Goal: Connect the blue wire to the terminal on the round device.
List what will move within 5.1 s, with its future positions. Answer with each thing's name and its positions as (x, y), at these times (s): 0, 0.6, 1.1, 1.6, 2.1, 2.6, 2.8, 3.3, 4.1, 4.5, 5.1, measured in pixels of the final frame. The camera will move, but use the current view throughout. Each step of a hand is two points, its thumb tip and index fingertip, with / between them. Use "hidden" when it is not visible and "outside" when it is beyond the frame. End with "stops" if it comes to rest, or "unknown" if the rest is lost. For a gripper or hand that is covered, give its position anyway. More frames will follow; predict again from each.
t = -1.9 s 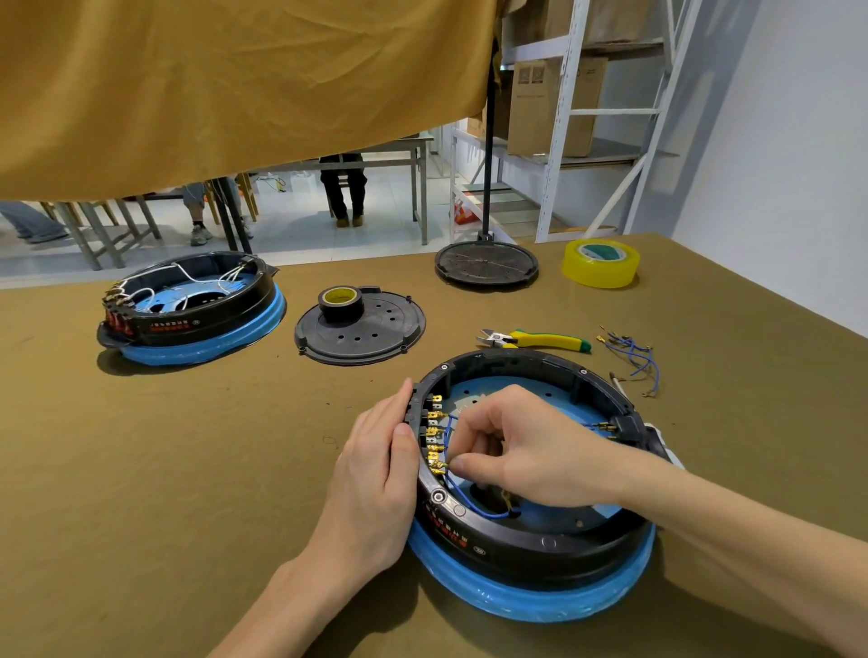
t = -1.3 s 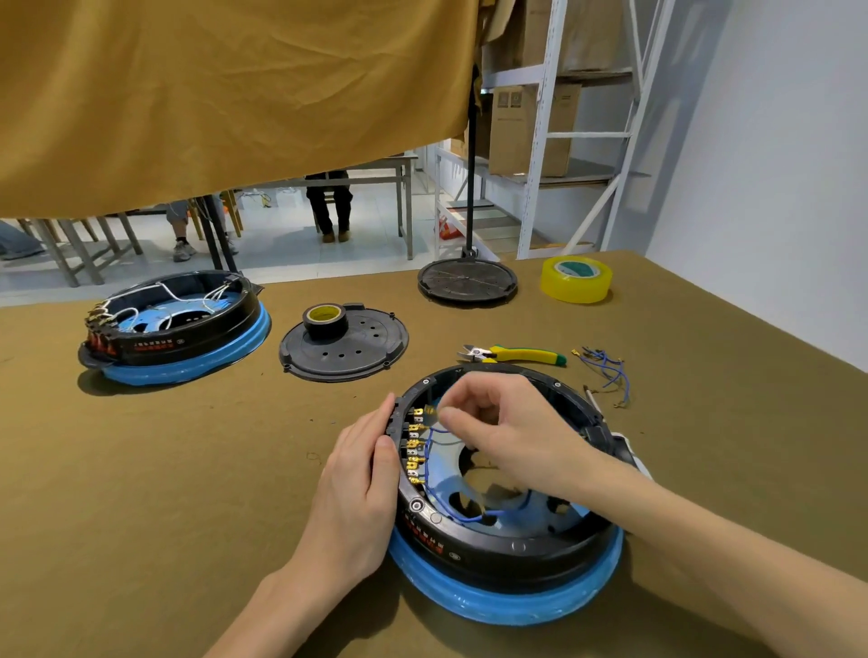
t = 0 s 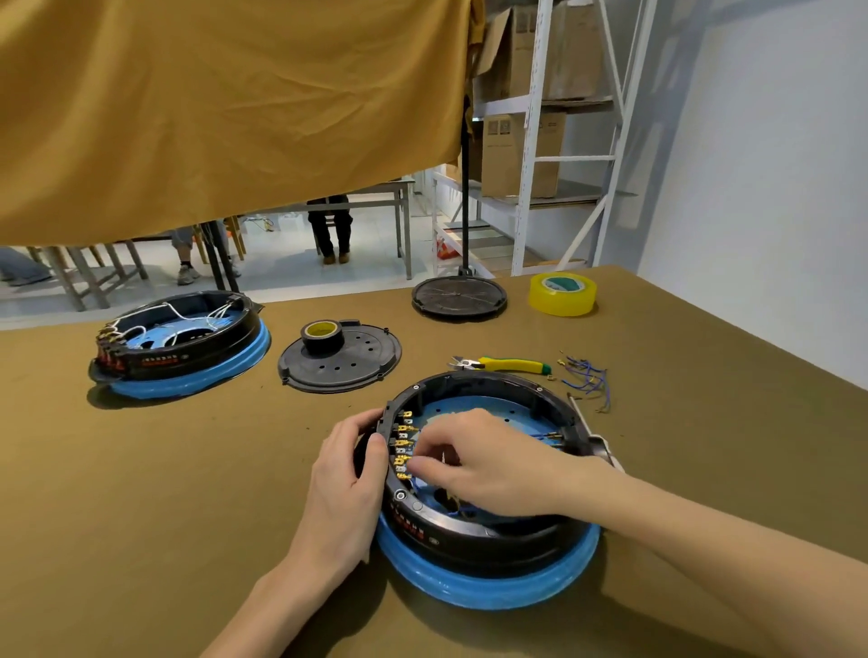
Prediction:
long blue wire with brass connectors: (448, 505) (505, 432) (504, 432) (505, 430) (507, 430) (509, 431) (508, 431) (451, 507) (453, 515) stops
right hand: (405, 456)/(415, 469) (400, 474)/(401, 474) (401, 469)/(401, 482) (403, 470)/(404, 483) (405, 472)/(404, 483) (411, 470)/(407, 480) (412, 472)/(405, 479) (414, 467)/(409, 478) (413, 461)/(414, 466) stops

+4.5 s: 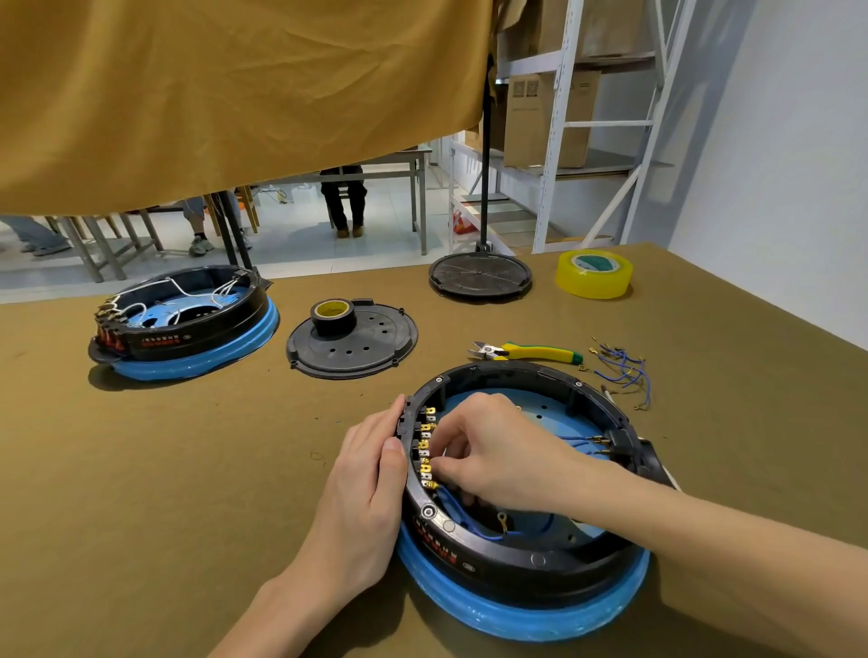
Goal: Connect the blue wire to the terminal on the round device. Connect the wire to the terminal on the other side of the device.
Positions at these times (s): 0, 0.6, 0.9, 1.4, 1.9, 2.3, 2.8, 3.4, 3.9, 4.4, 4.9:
long blue wire with brass connectors: (477, 528) (480, 531) (478, 528) (478, 525) (478, 527) (479, 525) (481, 530) (493, 532) (481, 429) (481, 357) (453, 405)
left hand: (396, 436)/(402, 389) (396, 435)/(402, 389) (394, 436)/(401, 389) (396, 433)/(402, 386) (394, 433)/(399, 386) (395, 434)/(400, 386) (397, 433)/(403, 386) (398, 430)/(405, 387) (401, 424)/(407, 384) (397, 425)/(407, 380) (433, 416)/(452, 395)
right hand: (433, 454)/(427, 466) (434, 458)/(428, 464) (431, 462)/(433, 465) (440, 430)/(437, 433) (431, 439)/(437, 454) (431, 437)/(436, 450) (435, 436)/(440, 449) (435, 439)/(438, 443) (487, 350)/(485, 351) (501, 274)/(503, 258) (481, 336)/(476, 326)

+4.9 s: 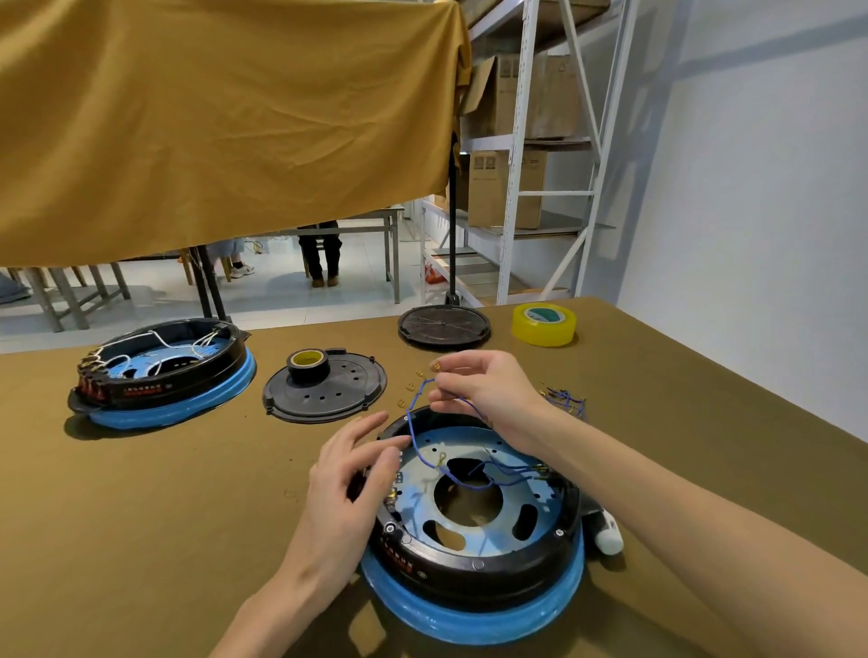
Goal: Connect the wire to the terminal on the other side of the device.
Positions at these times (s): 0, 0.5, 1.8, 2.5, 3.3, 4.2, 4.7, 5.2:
round black and blue device: (472, 522) (470, 521) (446, 519) stops
long blue wire with brass connectors: (414, 441) (394, 449) (387, 455) stops
left hand: (393, 447)/(411, 430) (406, 449)/(402, 434) (514, 465)/(505, 464) (517, 458)/(506, 458) (512, 464)/(502, 470) stops
right hand: (437, 380)/(434, 372) (511, 396)/(502, 399) (482, 393)/(500, 424) stops

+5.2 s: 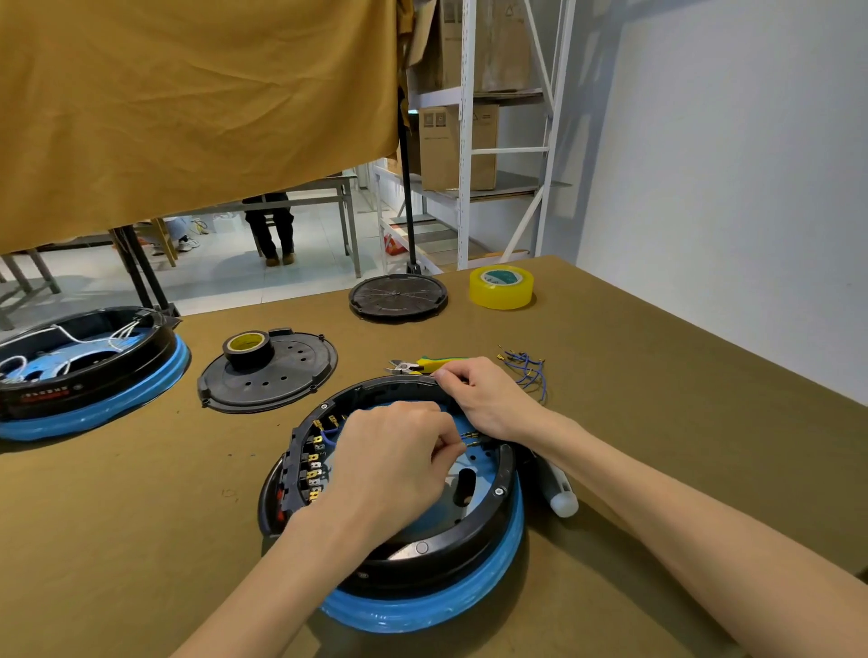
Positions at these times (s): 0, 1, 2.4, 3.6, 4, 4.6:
long blue wire with brass connectors: (330, 440) (328, 440) (336, 308) (341, 329) (374, 358) (341, 380)
left hand: (466, 436)/(454, 444) (460, 437)/(446, 445) (340, 271)/(352, 276) (353, 369)/(358, 378) (363, 387)/(368, 396) (336, 400)/(340, 404)
right hand: (436, 367)/(456, 398) (435, 368)/(454, 397) (354, 325)/(354, 329) (446, 282)/(431, 285) (466, 344)/(458, 363) (439, 369)/(454, 352)

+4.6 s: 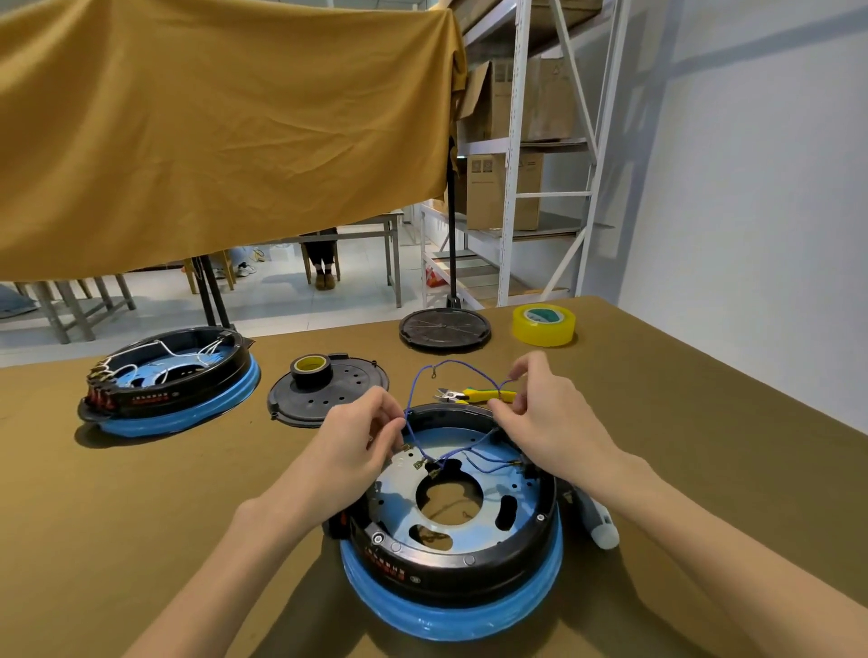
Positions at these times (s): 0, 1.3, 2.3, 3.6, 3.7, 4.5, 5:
long blue wire with brass connectors: (411, 400) (400, 353) (603, 390) (607, 412) stops
left hand: (399, 419)/(403, 423) (388, 376)/(391, 374) (413, 425)/(405, 391) (514, 468)/(513, 454) (517, 466)/(511, 459) (507, 465)/(500, 464) (517, 463)/(512, 460)
right hand: (489, 398)/(504, 383) (481, 341)/(495, 295) (639, 434)/(642, 427) (503, 400)/(484, 416) (501, 400)/(482, 416) (495, 394)/(490, 421) (497, 396)/(493, 422)

